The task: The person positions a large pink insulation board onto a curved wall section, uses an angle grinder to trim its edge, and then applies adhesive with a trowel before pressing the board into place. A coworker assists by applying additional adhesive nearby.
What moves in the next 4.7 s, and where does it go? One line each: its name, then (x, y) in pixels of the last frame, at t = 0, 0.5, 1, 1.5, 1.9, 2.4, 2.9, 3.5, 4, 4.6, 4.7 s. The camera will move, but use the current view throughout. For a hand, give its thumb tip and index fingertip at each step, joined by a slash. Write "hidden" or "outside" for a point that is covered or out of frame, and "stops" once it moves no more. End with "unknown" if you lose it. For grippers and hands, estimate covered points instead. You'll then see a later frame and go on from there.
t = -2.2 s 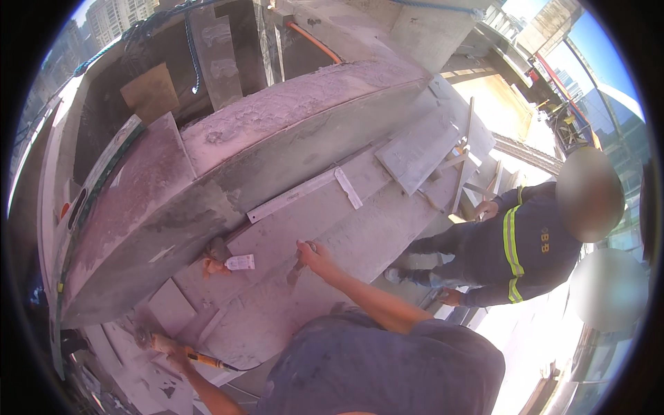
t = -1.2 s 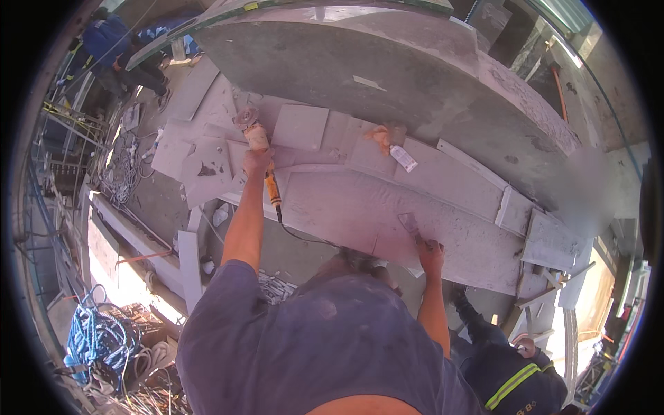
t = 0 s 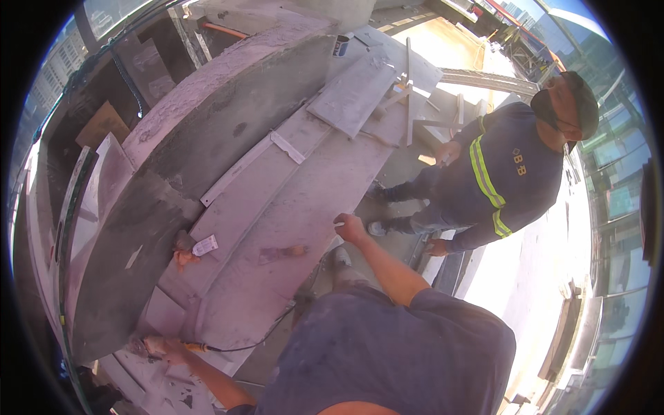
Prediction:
left hand: (165, 335)/(162, 353) (221, 343)/(211, 350) (258, 311)/(248, 319) (156, 77)/(159, 57) (164, 84)/(173, 69) (168, 69)/(168, 68) (236, 142)/(233, 133) (265, 271)/(259, 264) (165, 87)/(161, 70) (166, 82)/(171, 68) (167, 73)/(168, 61)
right hand: (337, 227)/(335, 222) (343, 197)/(340, 198) (331, 183)/(338, 180) (335, 189)/(344, 183) (337, 192)/(346, 184) (340, 193)/(347, 187) (333, 169)/(341, 167) (343, 178)/(346, 171) (351, 205)/(348, 182) stops

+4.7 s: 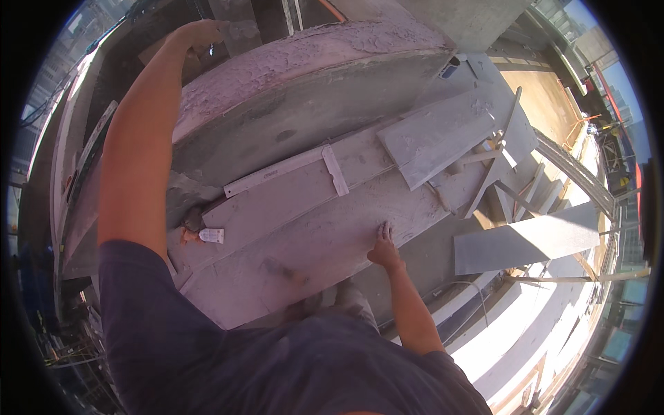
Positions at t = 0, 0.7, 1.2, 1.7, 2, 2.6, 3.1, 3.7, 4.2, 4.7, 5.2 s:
metal putty knife: (286, 272) (284, 270) (282, 270) (330, 237) (335, 211) (363, 220) (359, 232) (342, 245) (403, 232) (536, 232) (527, 259)
long green spirit level: (76, 182) (76, 182) (76, 182) (76, 182) (76, 182) (76, 182) (68, 215) (58, 186) (123, 72) (557, 190) (548, 154)
left hand: (211, 42)/(219, 26) (272, 225)/(261, 215) (297, 268)/(287, 273) (356, 246)/(338, 237) (331, 266)/(319, 262) (204, 268)/(185, 267) (80, 209)/(69, 183) (64, 197)/(58, 169) (100, 104)/(129, 20) (515, 194)/(534, 182) (530, 223)/(532, 223)
right hand: (371, 251)/(382, 225) (372, 252)/(380, 221) (382, 235)/(369, 224) (341, 244)/(334, 245) (349, 218)/(344, 215) (365, 228)/(368, 218) (361, 242)/(358, 236) (349, 255)/(356, 249) (403, 246)/(403, 240) (525, 233)/(534, 231) (511, 261)/(525, 260)

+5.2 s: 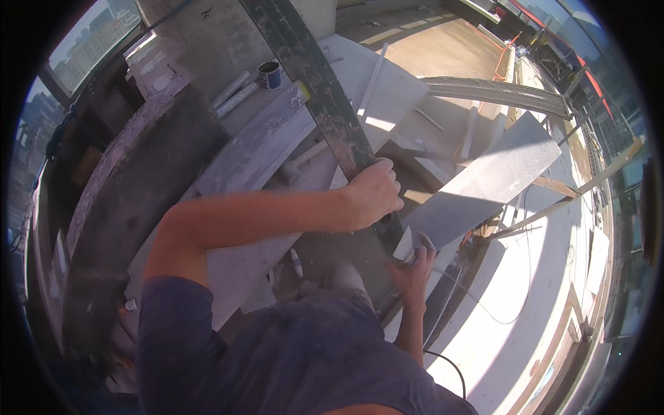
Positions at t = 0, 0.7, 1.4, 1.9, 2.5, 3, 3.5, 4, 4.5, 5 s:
metal putty knife: (413, 247) (415, 142) (388, 123) (355, 97) (356, 85) (331, 94) (202, 252) hidden hidden hidden
long green spirit level: (327, 104) (403, 111) (392, 92) (382, 94) (376, 90) (381, 86) stops
wide yellow paintbrush: (337, 126) (337, 126) (337, 126) (337, 126) (337, 126) (326, 102) (196, 258) (338, 95) (293, 72) (257, 95)
left hand: (373, 203)/(383, 199) (316, 236)/(321, 231) (300, 278)/(300, 271) (296, 291)/(294, 289) (314, 316)/(313, 312) (271, 327)/(272, 324) (256, 332)/(261, 332) (261, 333)/(264, 333) (255, 332)/(252, 330) (210, 335)/(205, 341)
right hand: (387, 257)/(413, 248) (398, 149)/(406, 149) (379, 125)/(391, 128) (356, 97)/(367, 93) (349, 81)/(351, 90) (326, 101)/(331, 97) (205, 253)/(198, 246) (346, 83)/(355, 83) (302, 55)/(312, 53) (267, 80)/(270, 79)

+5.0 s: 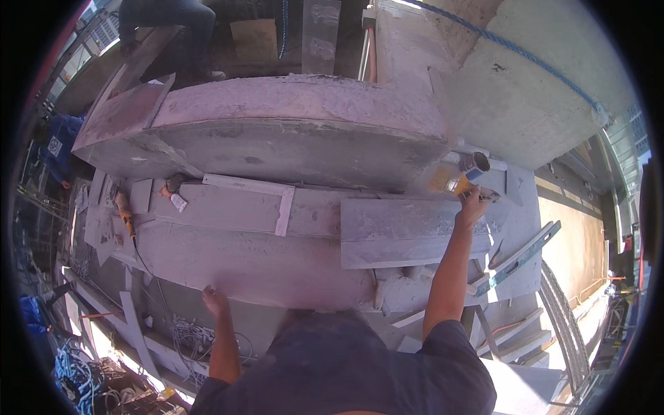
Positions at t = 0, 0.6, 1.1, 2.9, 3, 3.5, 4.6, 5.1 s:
metal putty knife: hidden hidden hidden (491, 259) (492, 252) (503, 243) hidden hidden
wide yellow paintbrush: (456, 184) (441, 184) hidden (439, 187) stops
left hand: (217, 287)/(208, 284) (210, 294)/(213, 301) (211, 301)/(215, 297) (196, 301)/(205, 304) (193, 315)/(204, 317) (227, 340)/(235, 339) (223, 283)/(218, 292) (211, 284)/(216, 288)
right hand: (476, 185)/(477, 184) (456, 178)/(458, 180) (446, 185)/(457, 178) (486, 266)/(484, 267) (488, 258)/(487, 260) (496, 250)/(496, 254) (274, 31)/(279, 38) (392, 66)/(392, 73)

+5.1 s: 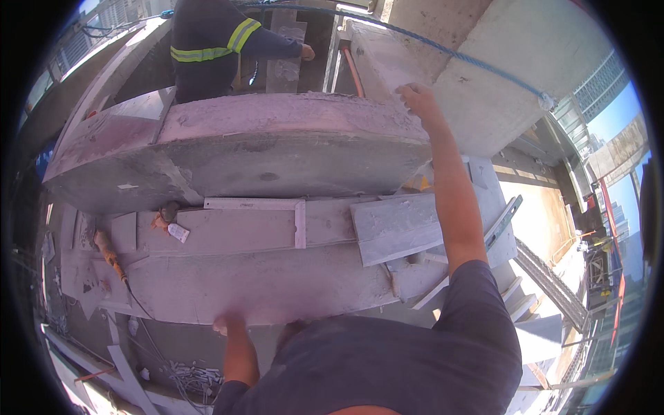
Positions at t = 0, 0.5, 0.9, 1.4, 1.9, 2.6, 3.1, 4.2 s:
left hand: (218, 316)/(224, 320) (224, 311)/(226, 315) (217, 330)/(223, 330) (223, 327)/(228, 330) (157, 220)/(139, 195) (155, 155)/(173, 140) (150, 154)/(168, 144) (143, 153)/(154, 142)
right hand: (400, 88)/(396, 93) (432, 92)/(430, 96) (421, 95)/(423, 100) (419, 91)/(421, 98) (422, 95)/(420, 99) stops

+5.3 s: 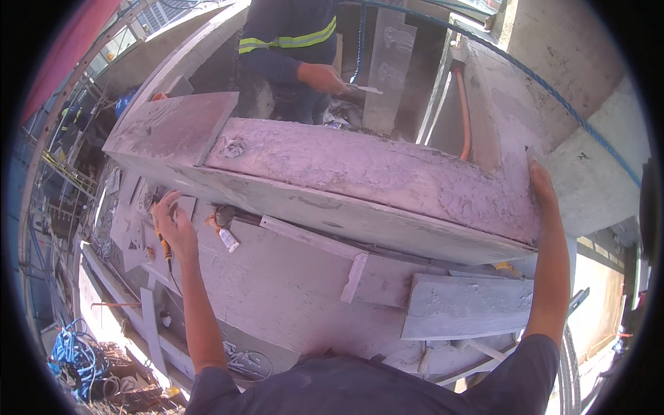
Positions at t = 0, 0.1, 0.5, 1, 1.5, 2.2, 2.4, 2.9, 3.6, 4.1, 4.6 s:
left hand: (181, 211)/(180, 194) (189, 226)/(185, 211) (229, 300)/(219, 297) (234, 309)/(225, 305) (236, 311)/(223, 305) (201, 216)/(202, 179) (219, 195)/(239, 166) (222, 195)/(238, 168) (239, 283)/(235, 267) (248, 279)/(247, 264) (251, 278)/(251, 264)

